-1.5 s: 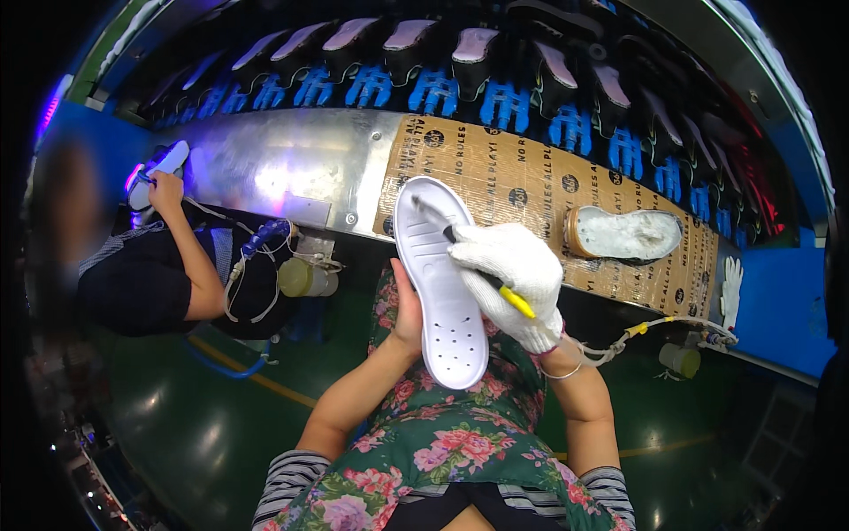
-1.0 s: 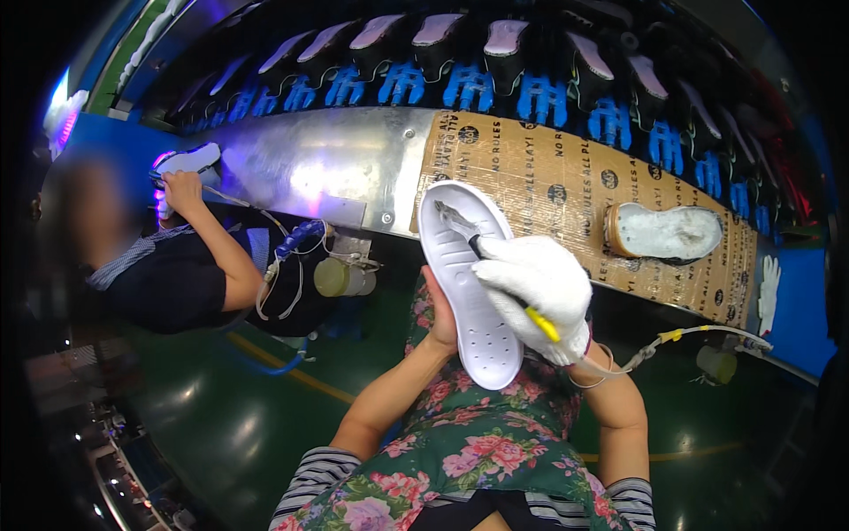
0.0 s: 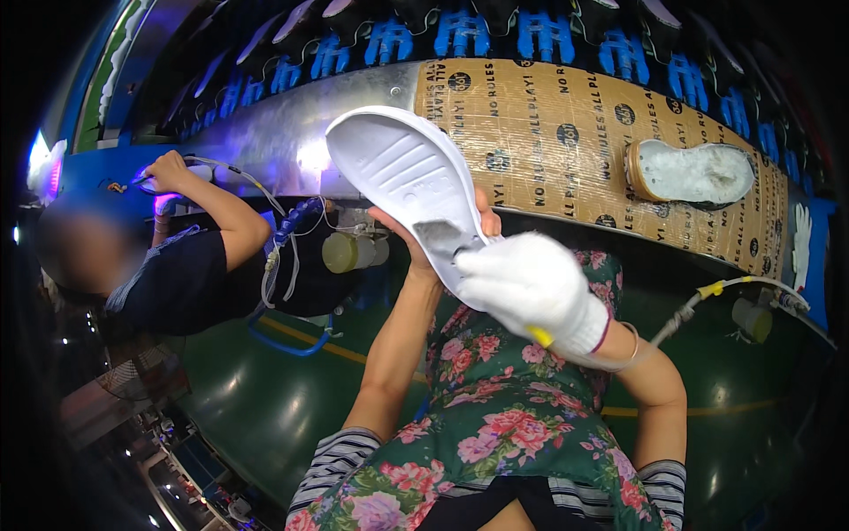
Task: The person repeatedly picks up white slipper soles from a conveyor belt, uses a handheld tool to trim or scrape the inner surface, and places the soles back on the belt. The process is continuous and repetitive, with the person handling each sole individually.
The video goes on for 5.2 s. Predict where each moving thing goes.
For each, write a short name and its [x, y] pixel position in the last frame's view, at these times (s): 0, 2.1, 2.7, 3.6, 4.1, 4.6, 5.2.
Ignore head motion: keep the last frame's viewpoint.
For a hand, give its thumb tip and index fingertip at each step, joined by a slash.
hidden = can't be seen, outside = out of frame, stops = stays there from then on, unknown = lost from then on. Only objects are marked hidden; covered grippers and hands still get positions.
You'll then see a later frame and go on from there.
yellow-handled brush with hose: [494, 288] [525, 215] [518, 224] [489, 255] [521, 262] [525, 302] [507, 310]
white slipper sole: [414, 199] [453, 215] [481, 208] [438, 172] [420, 160] [485, 150] [575, 158]
left hand: [355, 217]/[465, 180] [398, 221]/[447, 189] [417, 235]/[483, 192] [394, 216]/[468, 159] [385, 186]/[474, 137] [376, 175]/[523, 176] [425, 143]/[561, 151]
right hand: [483, 294]/[467, 287] [524, 220]/[521, 203] [503, 239]/[487, 215] [473, 262]/[461, 246] [494, 283]/[481, 272] [509, 315]/[500, 302] [506, 324]/[485, 317]

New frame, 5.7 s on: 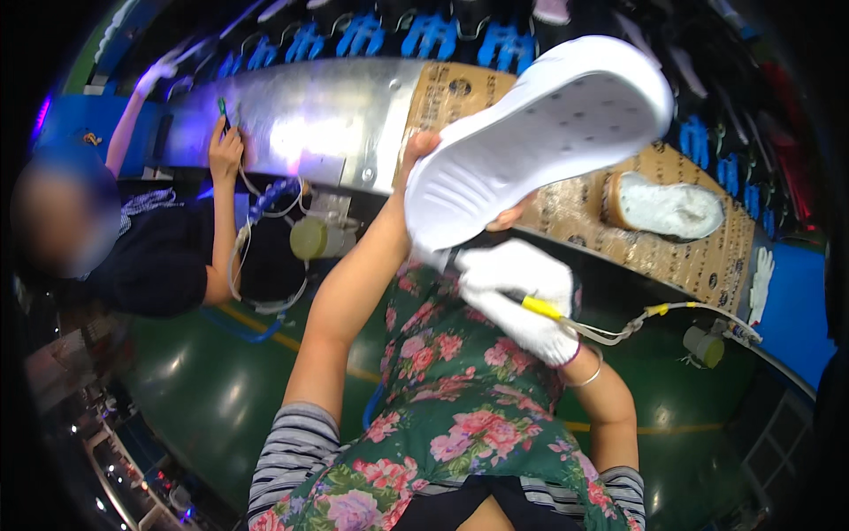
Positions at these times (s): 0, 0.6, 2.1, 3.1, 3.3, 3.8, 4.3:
yellow-handled brush with hose: [491, 285] [576, 270] [564, 244] [521, 201] [511, 198] [515, 217] [527, 217]
white slipper sole: [531, 143] [494, 162] hidden hidden hidden hidden hidden
left hand: [413, 126]/[532, 155] [423, 171]/[512, 148] unknown
right hand: [471, 301]/[470, 289] [568, 276]/[578, 263] [556, 245]/[558, 229] [510, 205]/[509, 191] [501, 203]/[501, 187] [505, 222]/[506, 208] [515, 221]/[515, 209]

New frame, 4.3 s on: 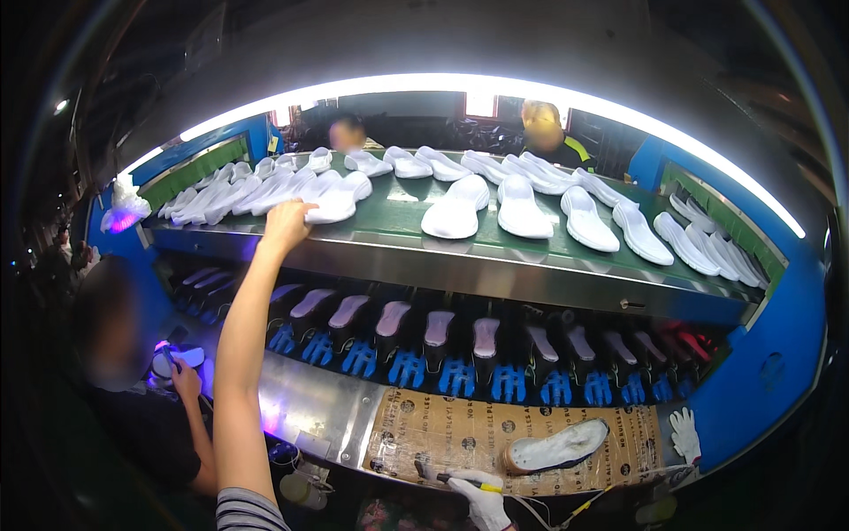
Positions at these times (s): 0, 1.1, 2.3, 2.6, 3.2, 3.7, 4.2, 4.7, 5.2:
yellow-handled brush with hose: [458, 481] [485, 461] [416, 503] [403, 513] [410, 515] [413, 519] outside outside [422, 511]
white slipper sole: [338, 199] [358, 459] [410, 494] [398, 488] [388, 481] [369, 464] [374, 455] [404, 460] [405, 441]
left hand: [301, 221]/[318, 208] [324, 401]/[326, 394] [373, 487]/[422, 476] [359, 493]/[406, 478] [339, 476]/[399, 468] [320, 465]/[394, 462] [316, 446]/[385, 439] [353, 446]/[420, 464] [374, 419]/[421, 435]
right hand: [449, 484]/[449, 477] [484, 468]/[485, 455] [412, 507]/[402, 494] [402, 517]/[392, 507] [405, 521]/[398, 512] [405, 530]/[397, 521] outside outside [417, 515]/[416, 508]

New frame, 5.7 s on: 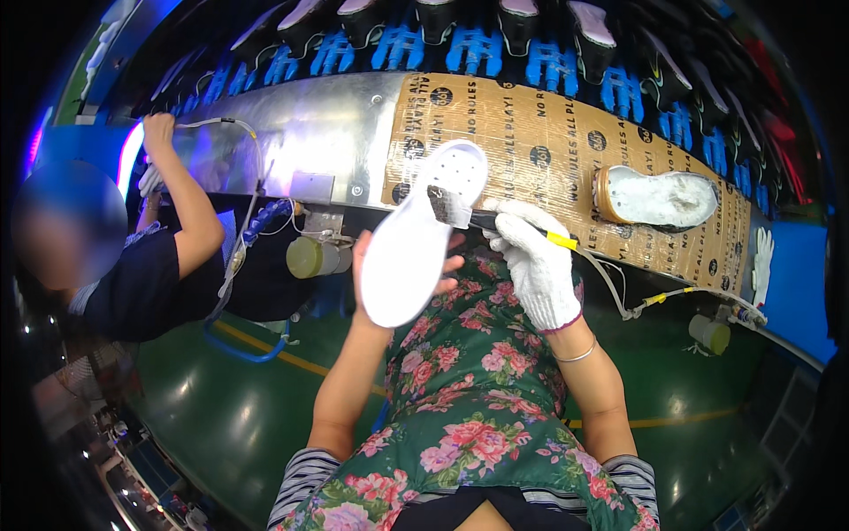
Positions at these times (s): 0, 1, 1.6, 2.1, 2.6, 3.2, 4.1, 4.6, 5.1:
yellow-handled brush with hose: [501, 222] [493, 244] [463, 284] [456, 316] [473, 293] [468, 329] [517, 231] [626, 265] [571, 248]
white slipper sole: [419, 236] [453, 235] [417, 191] [416, 182] [456, 175] [526, 216] [473, 190] [504, 178] hidden
left hand: [354, 229]/[428, 209] [411, 252]/[466, 220] [369, 222]/[444, 180] [350, 206]/[457, 173] [348, 194]/[474, 167] [407, 184]/[506, 186] [404, 185]/[479, 176] [314, 241]/[506, 134] unknown
right hand: [504, 222]/[497, 204] [479, 270]/[462, 244] [450, 283]/[443, 266] [448, 321]/[434, 315] [459, 318]/[450, 313] [462, 344]/[442, 336] [508, 239]/[504, 226] [609, 278]/[618, 263] [563, 251]/[563, 236]

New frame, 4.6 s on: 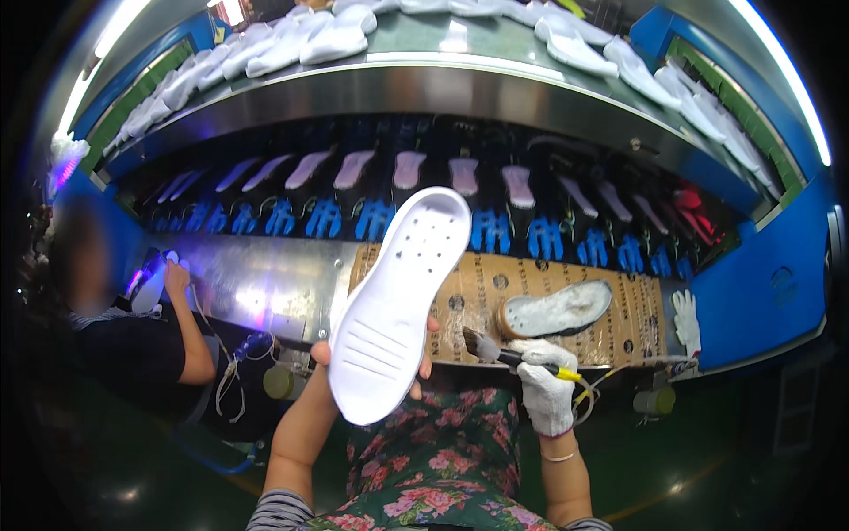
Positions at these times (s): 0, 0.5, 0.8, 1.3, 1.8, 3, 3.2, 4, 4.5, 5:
yellow-handled brush with hose: [520, 361] [487, 364] [477, 362] [476, 351] [462, 355] [404, 362] [396, 391] [386, 417] [398, 424] [385, 435]
white slipper sole: [395, 305] [540, 11] [540, 11] [540, 11] [540, 11] hidden hidden hidden hidden hidden
white slipper sole: [334, 42] [334, 42] [334, 42] [352, 40] [353, 375] [391, 385] [376, 377] [338, 344] [342, 338] [403, 352]
left hand: [311, 345]/[418, 289] [480, 38]/[493, 47] [530, 52]/[506, 0] [302, 74]/[294, 69] [306, 319]/[306, 304] [348, 373]/[399, 353] [335, 374]/[392, 352] [298, 352]/[372, 340] [297, 333]/[373, 316] [361, 336]/[404, 343]
right hand: [510, 374]/[513, 361] [481, 367]/[480, 357] [468, 366]/[467, 356] [473, 354]/[471, 343] [454, 364]/[451, 349] [396, 381]/[381, 368] [392, 399]/[381, 386] [385, 427]/[370, 420] [391, 433]/[378, 422] [393, 444]/[375, 439]

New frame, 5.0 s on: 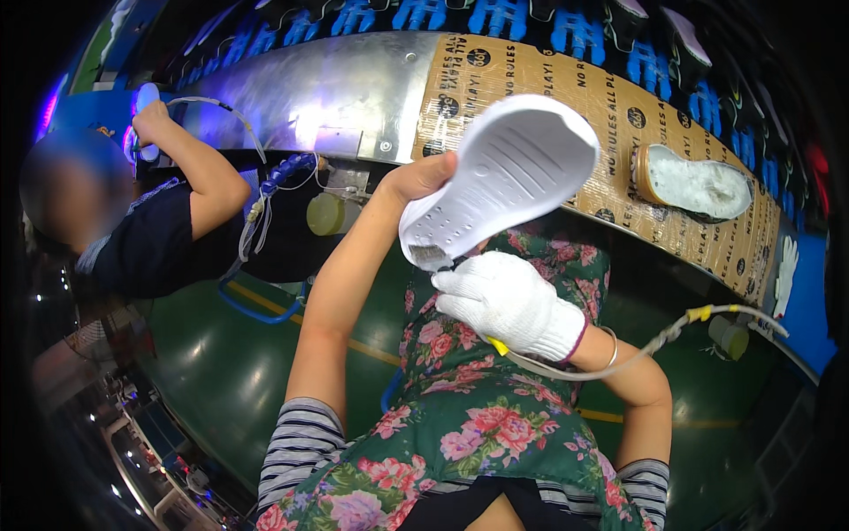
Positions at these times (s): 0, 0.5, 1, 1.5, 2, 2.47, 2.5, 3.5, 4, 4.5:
yellow-handled brush with hose: [458, 297] [540, 201] [512, 198] [506, 194] [471, 243] [491, 234] [485, 240] [479, 290] [474, 319] [490, 297]
white slipper sole: [497, 179] [430, 93] [467, 203] [484, 206] [448, 170] [420, 151] [419, 149] [513, 137] [551, 189] [513, 135]
left hand: [441, 150]/[499, 167] [408, 86]/[456, 68] [419, 211]/[486, 194] [431, 221]/[493, 195] [400, 208]/[462, 171] [373, 183]/[444, 137] [374, 180]/[450, 134] [391, 141]/[521, 147] [409, 149]/[528, 156] [402, 125]/[531, 144]
right hand: [466, 311]/[444, 303] [529, 207]/[528, 188] [507, 210]/[508, 192] [496, 215]/[476, 181] [467, 247]/[456, 226] [469, 256]/[463, 240] [463, 257]/[456, 241] [479, 301]/[457, 291] [467, 330]/[451, 316] [479, 306]/[473, 294]

